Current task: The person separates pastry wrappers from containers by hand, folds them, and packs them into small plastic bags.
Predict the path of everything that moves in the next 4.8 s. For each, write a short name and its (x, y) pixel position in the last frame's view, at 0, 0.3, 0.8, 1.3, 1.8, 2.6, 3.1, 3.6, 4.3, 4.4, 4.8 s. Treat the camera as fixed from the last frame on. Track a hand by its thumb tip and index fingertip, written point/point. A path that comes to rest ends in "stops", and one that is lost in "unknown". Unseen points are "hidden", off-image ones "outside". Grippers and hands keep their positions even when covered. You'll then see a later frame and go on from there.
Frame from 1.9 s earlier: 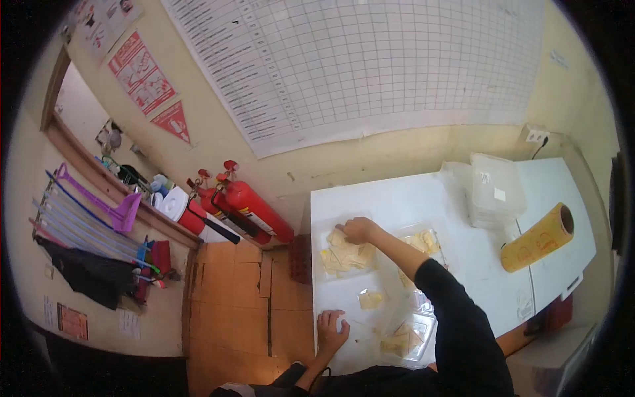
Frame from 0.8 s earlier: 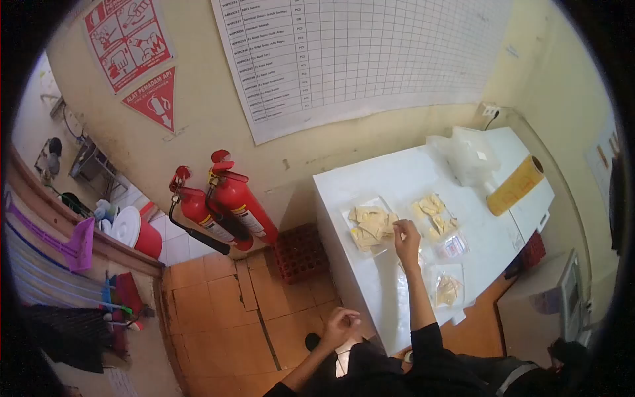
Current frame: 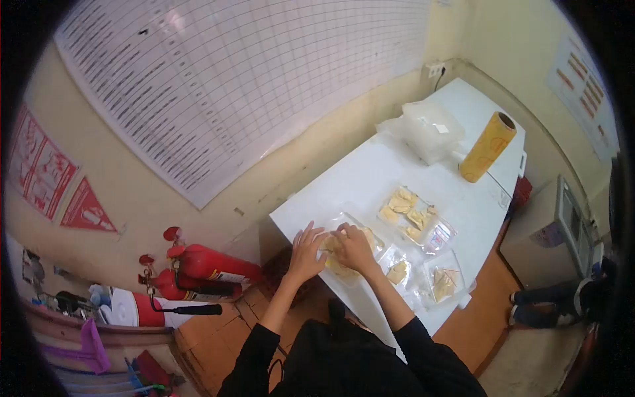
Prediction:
left hand: (323, 252)/(326, 235) (323, 253)/(328, 236) (326, 253)/(326, 239) (327, 251)/(327, 241) stops
right hand: (338, 247)/(335, 234) (335, 247)/(336, 234) (336, 247)/(337, 233) (338, 246)/(337, 237) (340, 248)/(341, 241) (337, 255)/(345, 242) (335, 250)/(346, 239) (334, 251)/(346, 240) (336, 250)/(343, 245) stops

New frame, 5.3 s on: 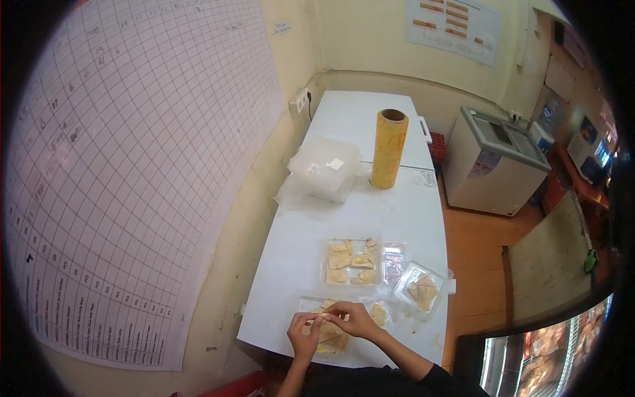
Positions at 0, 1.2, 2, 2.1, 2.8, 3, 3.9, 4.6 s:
small strip of pastry wrapper: (323, 316) (321, 283) (321, 284) (321, 285) (322, 276) (323, 274) (336, 255) (317, 256)
left hand: (320, 318)/(317, 316) (316, 284)/(317, 284) (317, 285)/(318, 284) (317, 285)/(318, 285) (316, 278)/(317, 275) (318, 276)/(318, 273) (332, 258)/(330, 255) (313, 256)/(312, 254)
right hand: (327, 319)/(327, 313) (353, 255)/(355, 252) (347, 246)/(345, 244) (346, 246)/(345, 244) (346, 246)/(346, 245) (347, 247)/(345, 247) (345, 253)/(345, 255) (357, 246)/(358, 246)

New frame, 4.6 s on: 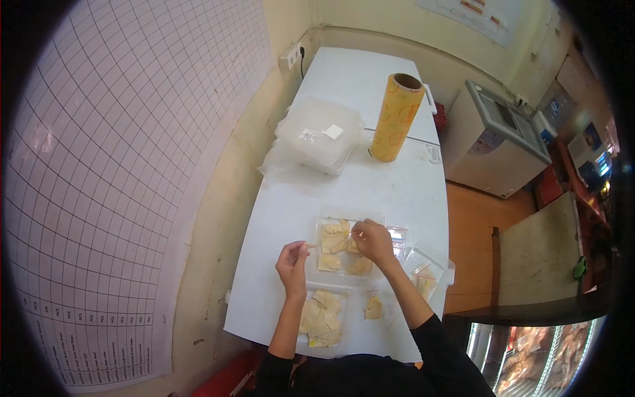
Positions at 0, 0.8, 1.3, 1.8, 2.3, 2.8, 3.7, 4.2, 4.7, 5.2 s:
small strip of pastry wrapper: (311, 246) (319, 244) (338, 229) hidden hidden hidden hidden hidden hidden hidden
left hand: (306, 246)/(304, 244) (316, 244)/(314, 241) (332, 231)/(330, 227) (324, 238)/(325, 231) (331, 233)/(335, 229) (330, 238)/(337, 228) (329, 247)/(329, 235) (332, 253)/(330, 248) stops
right hand: (356, 233)/(357, 232) (347, 251)/(345, 249) (347, 232)/(345, 227) (340, 222)/(341, 219) (338, 223)/(339, 222) (346, 232)/(341, 229) (351, 230)/(350, 227) (353, 240)/(350, 235) (348, 238)/(347, 226) (339, 231)/(345, 223)

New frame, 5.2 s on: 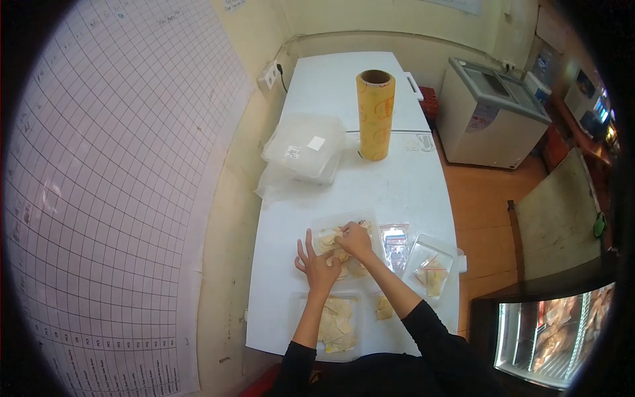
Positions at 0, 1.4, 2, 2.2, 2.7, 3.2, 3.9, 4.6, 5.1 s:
stack of folded pastry wrappers: (332, 239) (329, 247) (330, 245) (331, 244) (331, 238) (336, 238) (347, 254) (356, 269) (358, 276)
left hand: (335, 261)/(333, 254) (331, 258)/(328, 250) (329, 258)/(327, 250) (328, 258)/(327, 250) (325, 255)/(323, 247) (326, 244)/(327, 238) (336, 252)/(335, 246) (347, 263)/(340, 252) (356, 271)/(344, 258)
right hand: (338, 238)/(344, 229) (334, 249)/(331, 233) (333, 250)/(331, 239) (334, 250)/(332, 239) (332, 244)/(332, 232) (341, 236)/(341, 236) (351, 252)/(349, 246) (358, 256)/(354, 253) (362, 256)/(359, 259)

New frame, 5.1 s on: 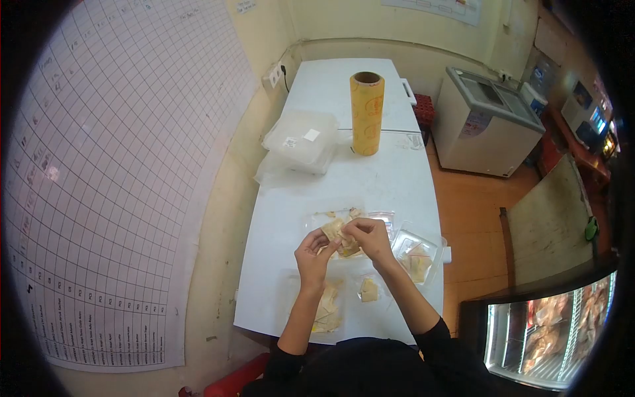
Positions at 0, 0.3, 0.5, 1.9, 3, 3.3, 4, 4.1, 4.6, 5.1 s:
stack of folded pastry wrappers: (339, 236) (338, 237) (337, 239) (336, 244) (335, 243) (334, 243) (347, 248) (350, 247) (358, 248) (361, 258)
left hand: (340, 241)/(330, 229) (338, 242)/(330, 230) (338, 244)/(329, 232) (329, 238)/(324, 233) (324, 238)/(318, 237) (323, 239)/(316, 237) (331, 246)/(331, 240) (332, 247)/(333, 240) (354, 258)/(348, 242) (360, 278)/(348, 258)
right hand: (345, 228)/(343, 231) (339, 231)/(341, 235) (339, 232)/(340, 236) (345, 247)/(342, 235) (338, 251)/(344, 239) (338, 249)/(341, 241) (348, 251)/(347, 248) (349, 251)/(351, 246) (374, 257)/(370, 249) (379, 261)/(376, 254)

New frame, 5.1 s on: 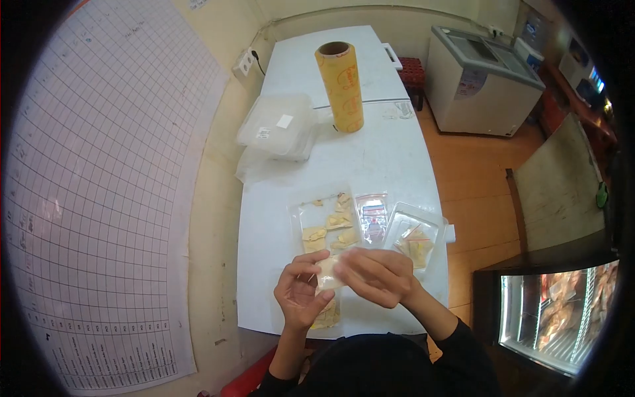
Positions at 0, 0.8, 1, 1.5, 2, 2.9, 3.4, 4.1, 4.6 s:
stack of folded pastry wrappers: (330, 272) (374, 277) (410, 259) (434, 250) (428, 241) (418, 220) (417, 217) (414, 221) (407, 230)
small clear zip bag: (372, 218) (372, 218) (372, 218) (372, 218) (380, 213) (383, 231) (391, 238) (398, 239) (400, 240)
left hand: (332, 294)/(316, 273) (340, 263)/(344, 261) (363, 236)/(357, 241) (365, 219)/(375, 210) (376, 219)/(378, 217) (382, 213)/(374, 213) (395, 233)/(390, 227) (405, 242)/(390, 211) (406, 242)/(395, 211)
right hand: (354, 272)/(345, 268) (381, 276)/(377, 273) (412, 264)/(411, 259) (438, 250)/(436, 247) (432, 243)/(430, 240) (427, 217)/(417, 216) (419, 219)/(418, 211) (414, 222)/(422, 219) (403, 236)/(411, 231)

